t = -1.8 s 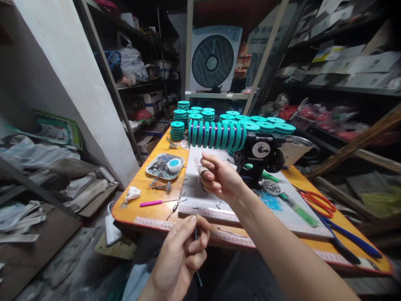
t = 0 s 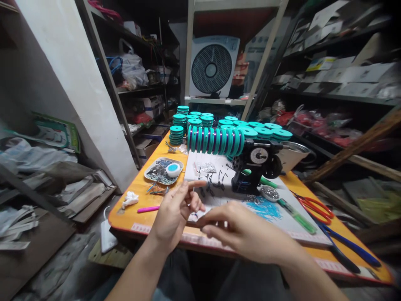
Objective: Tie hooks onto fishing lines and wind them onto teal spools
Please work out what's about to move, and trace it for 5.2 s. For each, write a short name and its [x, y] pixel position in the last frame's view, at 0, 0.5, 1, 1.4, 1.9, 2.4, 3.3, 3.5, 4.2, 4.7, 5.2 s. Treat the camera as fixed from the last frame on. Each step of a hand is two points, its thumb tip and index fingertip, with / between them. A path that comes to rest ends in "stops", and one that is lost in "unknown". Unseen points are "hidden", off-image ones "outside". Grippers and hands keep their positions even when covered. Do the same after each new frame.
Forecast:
fishing line rig with dark sinker: [190, 203] [192, 210] [191, 238] [192, 245] [189, 224] [186, 227] hidden hidden [186, 235] stops
fishing line rig with dark sinker: hidden hidden hidden hidden hidden [208, 181] [207, 201] [207, 213] [207, 290] [209, 205] [209, 209]
left hand: [190, 185]/[203, 186] [195, 185]/[204, 199] [196, 210]/[207, 224] [195, 213]/[209, 220] [192, 207]/[192, 209] [185, 215]/[186, 212] [202, 201]/[215, 202] [208, 219]/[218, 244] [207, 258]/[214, 296] [211, 232]/[221, 220] [209, 198]/[219, 212]
right hand: [206, 223]/[205, 228] [198, 154]/[207, 169] [200, 154]/[209, 169] [198, 153]/[206, 169] [200, 153]/[207, 169] [205, 163]/[202, 164] [208, 170]/[205, 190] [207, 175]/[208, 193] [208, 179]/[208, 195] [210, 178]/[198, 190] [210, 177]/[198, 186]

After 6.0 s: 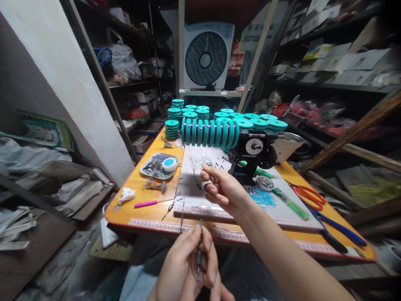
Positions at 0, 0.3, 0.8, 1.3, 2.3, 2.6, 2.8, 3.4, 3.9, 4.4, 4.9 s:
fishing line rig with dark sinker: [200, 253] [200, 247] [200, 254] [204, 192] [199, 215] [199, 226] [199, 235] [199, 241] [200, 237] [204, 206] [199, 205]
left hand: [198, 224]/[210, 248] [198, 227]/[214, 248] [199, 238]/[210, 262] [200, 194]/[198, 178] [197, 179]/[205, 191] [197, 192]/[206, 208] [198, 201]/[208, 216] [197, 212]/[205, 229] [200, 209]/[201, 218] [196, 184]/[202, 177] [203, 167]/[212, 176]
right hand: [203, 165]/[205, 179] [203, 165]/[204, 179] [204, 164]/[205, 179] [199, 165]/[198, 178] [200, 151]/[206, 163] [202, 150]/[208, 163] [202, 150]/[208, 163] [201, 150]/[207, 165] [204, 150]/[208, 164] [198, 158]/[195, 166] [205, 146]/[203, 155]

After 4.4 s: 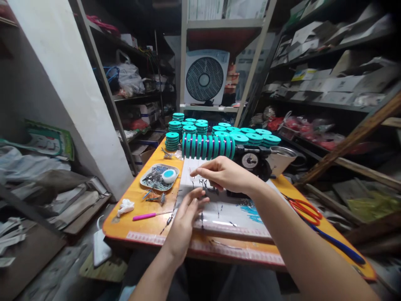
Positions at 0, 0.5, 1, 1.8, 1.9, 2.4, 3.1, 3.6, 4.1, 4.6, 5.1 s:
fishing line rig with dark sinker: [202, 219] [198, 219] [195, 240] [195, 249] [193, 247] [192, 244] [189, 236] [184, 232] [187, 251] stops
fishing line rig with dark sinker: hidden hidden hidden hidden hidden hidden [204, 192] [202, 195] [206, 221] [206, 292] [207, 227]
left hand: [195, 198]/[201, 190] [202, 181]/[210, 190] [200, 208]/[210, 222] [196, 224]/[212, 228] [196, 225]/[209, 232] [195, 226]/[201, 248] [197, 233]/[200, 224] [190, 246]/[183, 220] [206, 229]/[215, 255] [202, 266]/[213, 300] [207, 264]/[219, 282]
right hand: [198, 172]/[194, 179] [204, 161]/[202, 169] [201, 155]/[206, 164] [203, 179]/[194, 187] [202, 195]/[194, 203] [193, 221]/[193, 225] [207, 192]/[203, 187] [203, 184]/[202, 194] [210, 180]/[212, 198] [207, 184]/[212, 199] [209, 184]/[204, 200]

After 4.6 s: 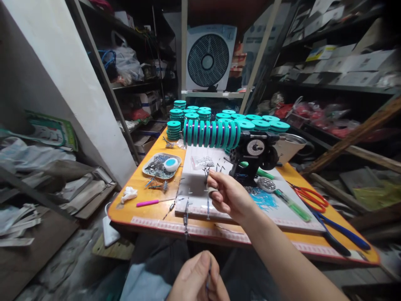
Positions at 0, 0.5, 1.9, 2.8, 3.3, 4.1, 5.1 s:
fishing line rig with dark sinker: [207, 272] [209, 212] [206, 255] [200, 262] [204, 254] [205, 222] [207, 244]
left hand: [204, 248]/[214, 279] [209, 247]/[221, 263] [205, 234]/[217, 259] unknown
right hand: [209, 170]/[214, 186] [212, 170]/[206, 187] [212, 171]/[216, 185] [202, 244]/[199, 249] [204, 242]/[202, 250] [208, 155]/[216, 174] [209, 156]/[217, 174]

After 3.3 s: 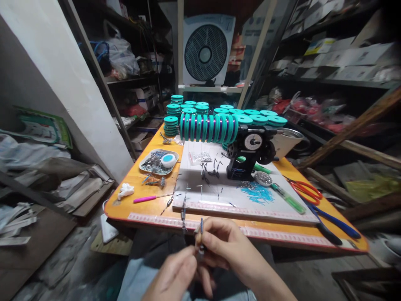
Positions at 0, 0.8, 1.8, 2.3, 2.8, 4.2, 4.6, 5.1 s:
fishing line rig with dark sinker: [201, 247] [202, 216] [204, 237] [202, 234] [203, 229] [203, 227] [198, 239] [197, 235]
right hand: [201, 236]/[200, 243] [205, 149]/[213, 169] [206, 149]/[214, 168] [208, 149]/[215, 168] [207, 148]/[197, 161] [207, 141]/[213, 154] [210, 139]/[216, 153] [211, 140]/[212, 152]

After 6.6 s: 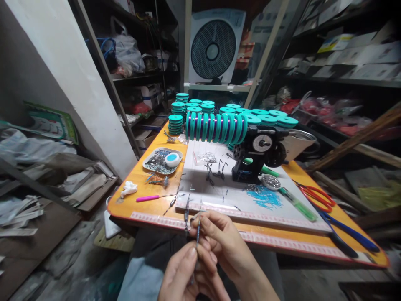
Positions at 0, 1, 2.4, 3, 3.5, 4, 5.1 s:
fishing line rig with dark sinker: [198, 247] [210, 229] [210, 232] [197, 226] [197, 231] hidden [200, 234]
fishing line rig with dark sinker: hidden hidden hidden [216, 174] [213, 176] [222, 205] [213, 293]
left hand: [198, 245]/[214, 265] [202, 213]/[205, 203] [205, 203]/[210, 203] [202, 209]/[205, 197] [207, 232]/[199, 204] [221, 212]/[234, 236] unknown
right hand: [200, 220]/[193, 226] [208, 222]/[200, 223] [212, 222]/[203, 229] [220, 169]/[215, 160] [212, 162]/[210, 177] [231, 166]/[226, 188] [219, 173]/[223, 192]

